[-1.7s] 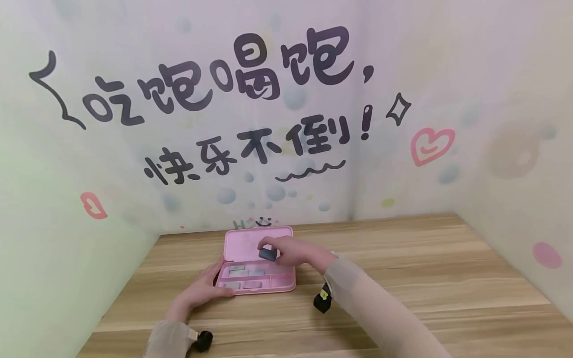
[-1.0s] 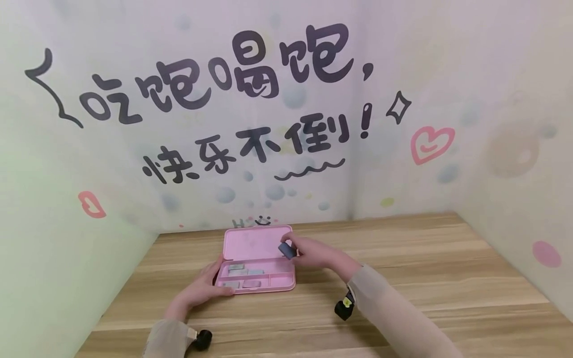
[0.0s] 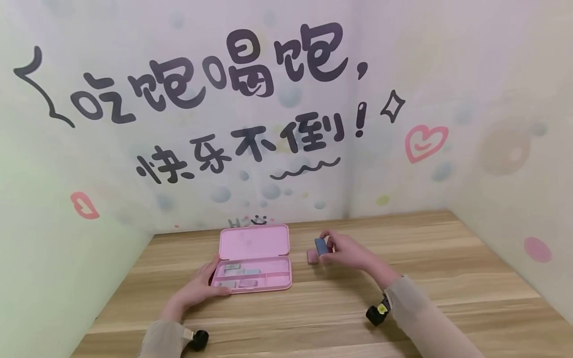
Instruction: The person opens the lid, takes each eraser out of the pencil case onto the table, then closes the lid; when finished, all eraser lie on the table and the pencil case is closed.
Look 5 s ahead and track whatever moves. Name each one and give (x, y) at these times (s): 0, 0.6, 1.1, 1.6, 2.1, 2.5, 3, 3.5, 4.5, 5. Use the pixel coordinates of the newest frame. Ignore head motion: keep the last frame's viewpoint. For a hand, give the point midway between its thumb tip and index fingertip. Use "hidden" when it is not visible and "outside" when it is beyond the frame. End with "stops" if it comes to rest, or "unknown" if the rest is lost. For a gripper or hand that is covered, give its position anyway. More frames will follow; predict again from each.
dark blue eraser: (321, 247) (337, 246) (341, 249) (343, 252) stops
right hand: (319, 248) (334, 247) (339, 249) (341, 252) (341, 254) (340, 254) (340, 254) (340, 254) (304, 250) (268, 262)

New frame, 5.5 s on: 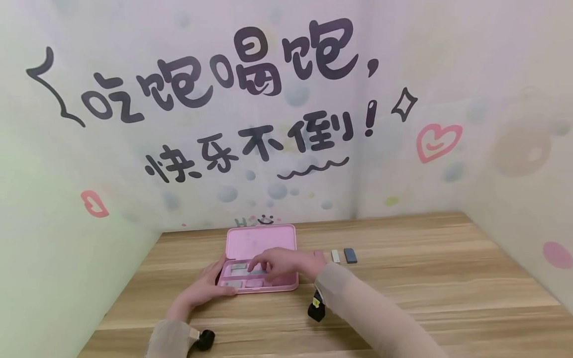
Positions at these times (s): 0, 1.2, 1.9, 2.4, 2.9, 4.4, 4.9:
lilac-pink eraser: (254, 283) (254, 283) (253, 282) (255, 272) (266, 262) (314, 260) (328, 258)
right hand: (256, 276) (254, 282) (254, 282) (256, 271) (264, 263) (312, 262) (327, 261)

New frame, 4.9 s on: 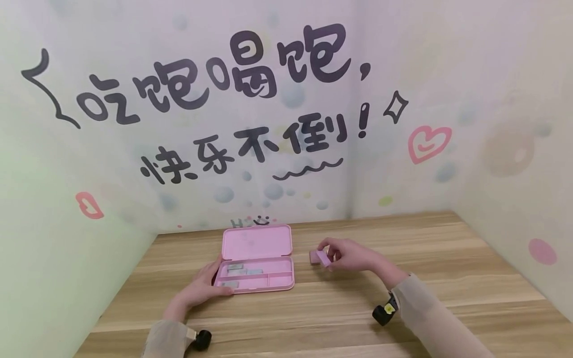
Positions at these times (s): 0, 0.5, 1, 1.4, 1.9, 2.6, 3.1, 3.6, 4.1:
lilac-pink eraser: (323, 258) (342, 255) (355, 254) (359, 253) stops
right hand: (322, 260) (340, 257) (353, 255) (358, 254) (358, 254) (357, 253) (347, 243) (304, 249) (264, 261)

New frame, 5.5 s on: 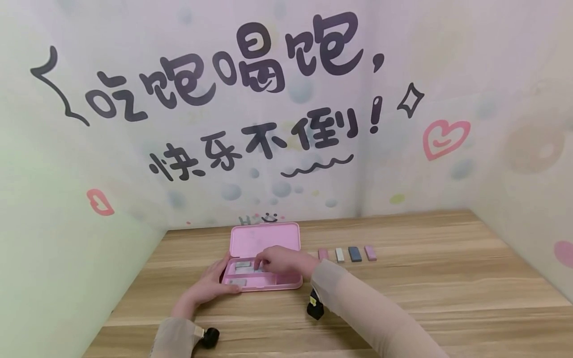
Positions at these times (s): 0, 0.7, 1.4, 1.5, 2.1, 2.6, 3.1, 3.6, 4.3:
light blue eraser: (261, 270) (261, 270) (262, 270) (262, 270) (263, 269) (264, 267) (269, 259) (285, 251) (304, 253)
right hand: (259, 267) (259, 268) (263, 266) (264, 266) (264, 267) (264, 265) (269, 258) (285, 251) (304, 253)

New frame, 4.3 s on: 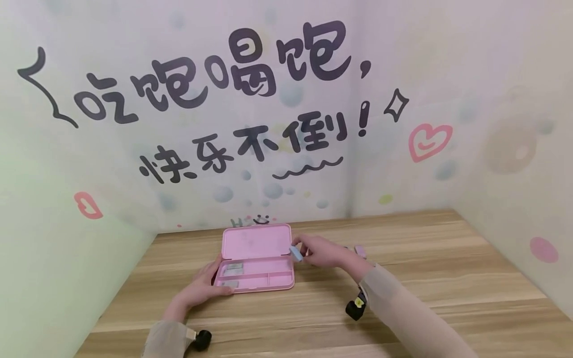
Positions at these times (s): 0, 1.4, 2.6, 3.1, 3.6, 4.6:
light blue eraser: (295, 254) (317, 273) stops
right hand: (296, 253) (318, 273) (317, 275) (317, 272) (290, 266) (238, 272)

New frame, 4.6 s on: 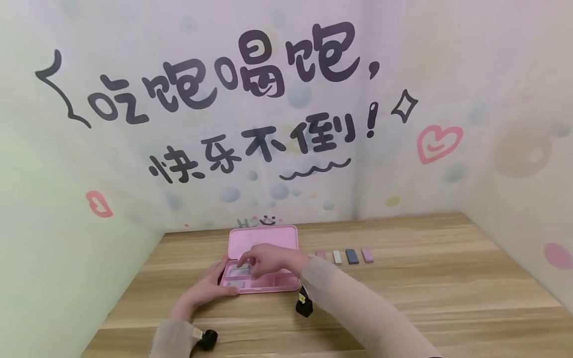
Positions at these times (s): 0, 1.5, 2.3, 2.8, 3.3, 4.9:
pale grey eraser: (236, 284) (236, 284) (235, 281) (245, 269) (257, 264) (308, 260)
right hand: (245, 272) (235, 283) (234, 282) (246, 270) (258, 264) (308, 262)

